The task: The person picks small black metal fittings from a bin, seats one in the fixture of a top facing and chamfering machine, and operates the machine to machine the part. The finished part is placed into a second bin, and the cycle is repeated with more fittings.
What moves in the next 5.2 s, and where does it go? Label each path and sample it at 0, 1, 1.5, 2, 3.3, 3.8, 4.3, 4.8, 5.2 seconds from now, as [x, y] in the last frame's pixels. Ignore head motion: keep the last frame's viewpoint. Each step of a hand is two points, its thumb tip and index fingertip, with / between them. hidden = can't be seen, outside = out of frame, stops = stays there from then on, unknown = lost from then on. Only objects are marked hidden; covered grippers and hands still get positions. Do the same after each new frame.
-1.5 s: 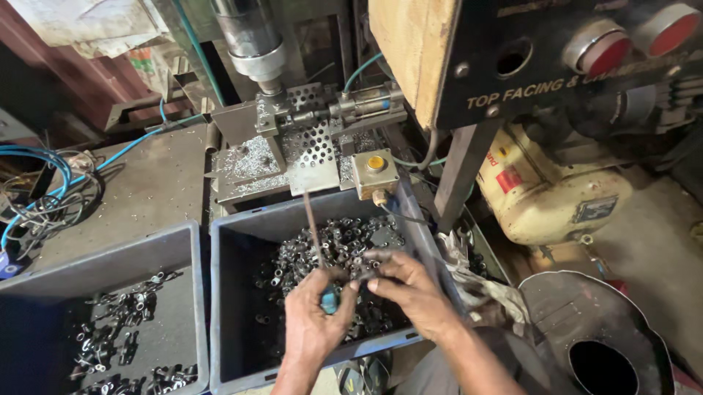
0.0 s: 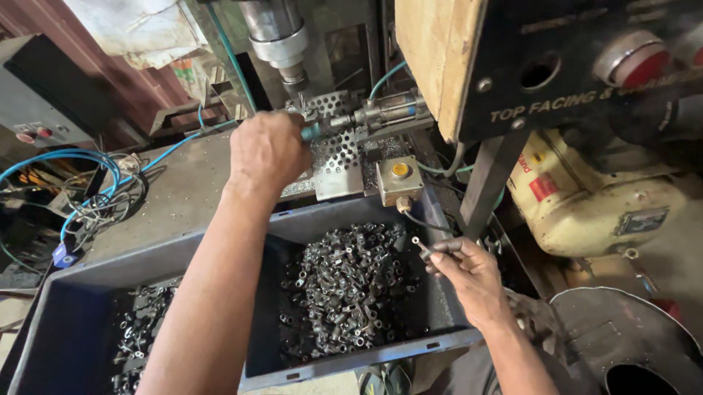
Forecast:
metal file with blue handle: [299, 131] [281, 233] [283, 233] [282, 231] [150, 288] [149, 305] [149, 309] [171, 271] [325, 255]
small black metal fitting: [424, 249] [340, 177] [340, 123] [312, 125] stops
small black metal fitting: hidden hidden hidden hidden hidden hidden hidden [234, 296] [377, 286]
left hand: [293, 142]/[294, 136] [284, 247]/[277, 233] [285, 246]/[279, 232] [284, 245]/[279, 231] [165, 305]/[164, 300] [176, 321]/[170, 325] [171, 323]/[168, 326] [219, 299]/[215, 287] [359, 292]/[359, 282]
right hand: [437, 258]/[435, 251] [371, 173]/[367, 168] [361, 122]/[365, 120] [367, 167]/[374, 136] [455, 245]/[457, 227] [462, 245]/[465, 227] [456, 244]/[459, 226] [423, 260]/[424, 239] [395, 288]/[384, 287]

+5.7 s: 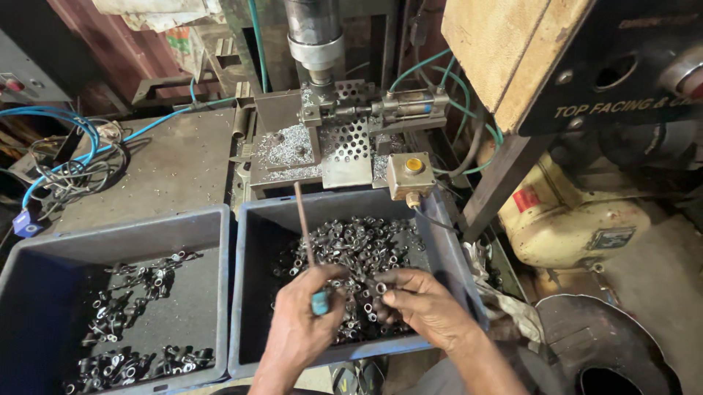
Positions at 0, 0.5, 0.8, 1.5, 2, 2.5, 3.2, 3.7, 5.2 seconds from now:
metal file with blue handle: [310, 255] [295, 277] [311, 291] [290, 151] [310, 124] [286, 226] [291, 219] [291, 218] [127, 274]
small black metal fitting: [379, 289] [409, 264] [436, 243] [436, 235] [432, 234] [431, 235] [339, 115] [329, 111] [329, 111]
left hand: [338, 294]/[340, 274] [305, 333]/[289, 270] [313, 336]/[306, 278] [294, 160]/[302, 147] [315, 137]/[315, 126] [282, 236]/[277, 225] [289, 231]/[285, 219] [289, 230]/[285, 219] [138, 296]/[142, 287]
right hand: [389, 295]/[376, 281] [428, 264]/[422, 252] [462, 245]/[458, 237] [445, 249]/[446, 242] [442, 249]/[442, 242] [451, 243]/[450, 236] [373, 119]/[376, 119] [361, 123]/[363, 112] [438, 241]/[437, 232]

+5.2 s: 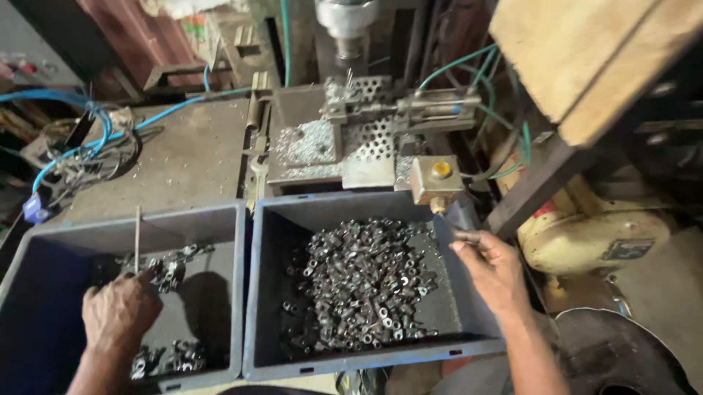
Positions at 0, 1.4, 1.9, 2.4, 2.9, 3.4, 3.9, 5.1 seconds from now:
metal file with blue handle: [137, 266] hidden hidden [117, 304] [361, 260] [380, 267] [373, 265] [331, 253]
small black metal fitting: hidden hidden hidden hidden [397, 273] [402, 271] [406, 269] [479, 218]
left hand: [148, 288]/[152, 279] [132, 313]/[120, 317] unknown
right hand: [458, 247]/[456, 238] [459, 246]/[458, 237] [448, 245]/[448, 239] [443, 253]/[446, 240] [420, 267]/[412, 254] [416, 248]/[411, 247] [423, 241]/[418, 238] [469, 215]/[465, 208]

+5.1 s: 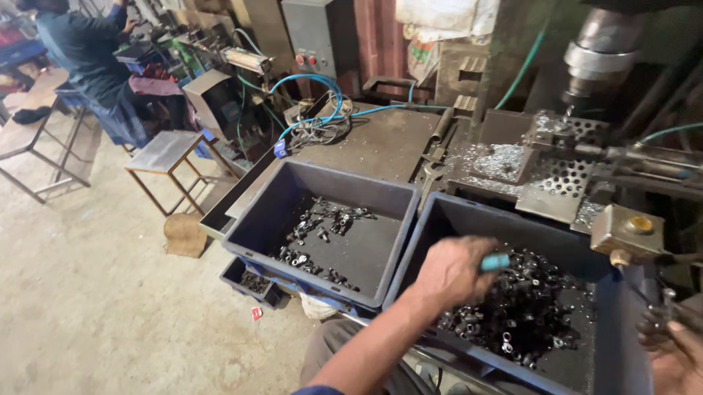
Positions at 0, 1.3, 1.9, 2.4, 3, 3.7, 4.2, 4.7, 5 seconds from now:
metal file with blue handle: [483, 261] [524, 149] [458, 175] [459, 224] [462, 223] [463, 224] [455, 223] [356, 196] [299, 208]
small black metal fitting: [666, 309] [631, 305] [624, 306] [576, 234] [575, 151] [565, 147] stops
left hand: [492, 272]/[494, 245] [522, 164]/[525, 152] [475, 194]/[473, 190] [456, 237]/[453, 223] [458, 235]/[460, 221] [458, 238]/[459, 223] [450, 235]/[453, 220] [354, 212]/[355, 194] [300, 228]/[299, 232]
right hand: [649, 303]/[648, 294] [627, 327]/[626, 320] [622, 327]/[622, 319] [592, 252]/[586, 242] [584, 159]/[590, 159] [630, 237]/[654, 220] [662, 318]/[667, 299] [651, 328]/[644, 312] [652, 333]/[648, 316]

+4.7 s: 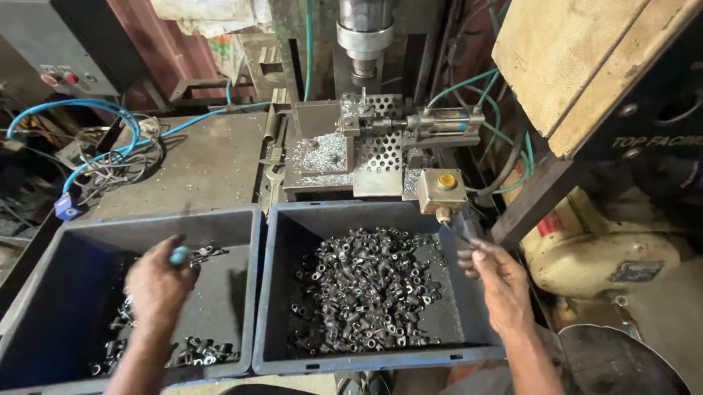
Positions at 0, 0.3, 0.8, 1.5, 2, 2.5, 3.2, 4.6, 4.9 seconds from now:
metal file with blue handle: [181, 237] [114, 275] [131, 298] [144, 290] [229, 271] [411, 269] [423, 299] [309, 118] [292, 198]
small black metal fitting: [368, 123] [368, 123] [368, 123] [368, 123] [368, 123] [368, 123] [368, 123] [363, 127] [375, 174]
small black metal fitting: hidden hidden hidden hidden [251, 270] [430, 289] [421, 309] [450, 270] [466, 274]
left hand: [186, 257]/[180, 235] [126, 300]/[129, 304] [142, 309]/[141, 316] [149, 308]/[144, 314] [249, 286]/[252, 269] [413, 307]/[415, 288] [398, 331]/[412, 319] [335, 140]/[332, 126] [292, 215]/[286, 199]
right hand: [478, 255]/[471, 243] [480, 258]/[474, 245] [505, 248]/[487, 243] [499, 247]/[482, 243] [439, 284]/[433, 267] [420, 303]/[411, 279] [429, 294]/[416, 293] [455, 281]/[455, 272] [465, 281]/[464, 272]

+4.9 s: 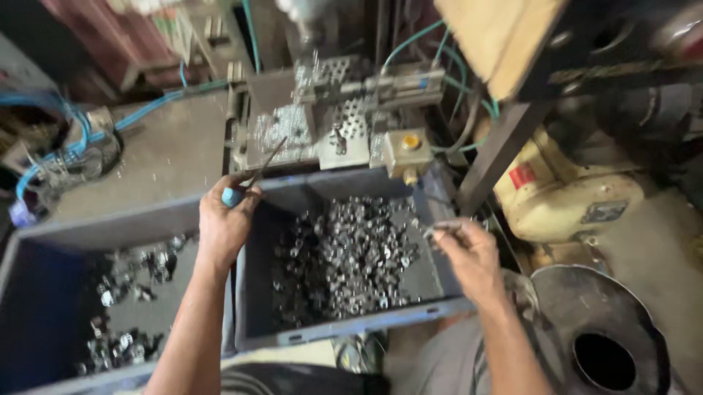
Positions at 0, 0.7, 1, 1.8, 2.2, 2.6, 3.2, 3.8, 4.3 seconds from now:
metal file with blue handle: [256, 174] [272, 192] [275, 192] [272, 193] [270, 192] [268, 189] [269, 190] [271, 187] [248, 201]
small black metal fitting: [437, 230] [344, 129] [347, 91] [321, 89] stops
left hand: [258, 193]/[250, 177] [274, 209]/[266, 190] [276, 211]/[270, 193] [274, 207]/[267, 189] [272, 210]/[265, 190] [270, 210]/[262, 192] [272, 210]/[266, 192] [273, 210]/[269, 192] [258, 209]/[252, 199]
right hand: [439, 237]/[438, 229] [362, 128]/[362, 124] [368, 96]/[371, 96] [406, 141]/[412, 121] [405, 167]/[410, 151] [313, 250]/[320, 227] [408, 273]/[401, 244] [377, 210]/[372, 178] [410, 257]/[412, 231]

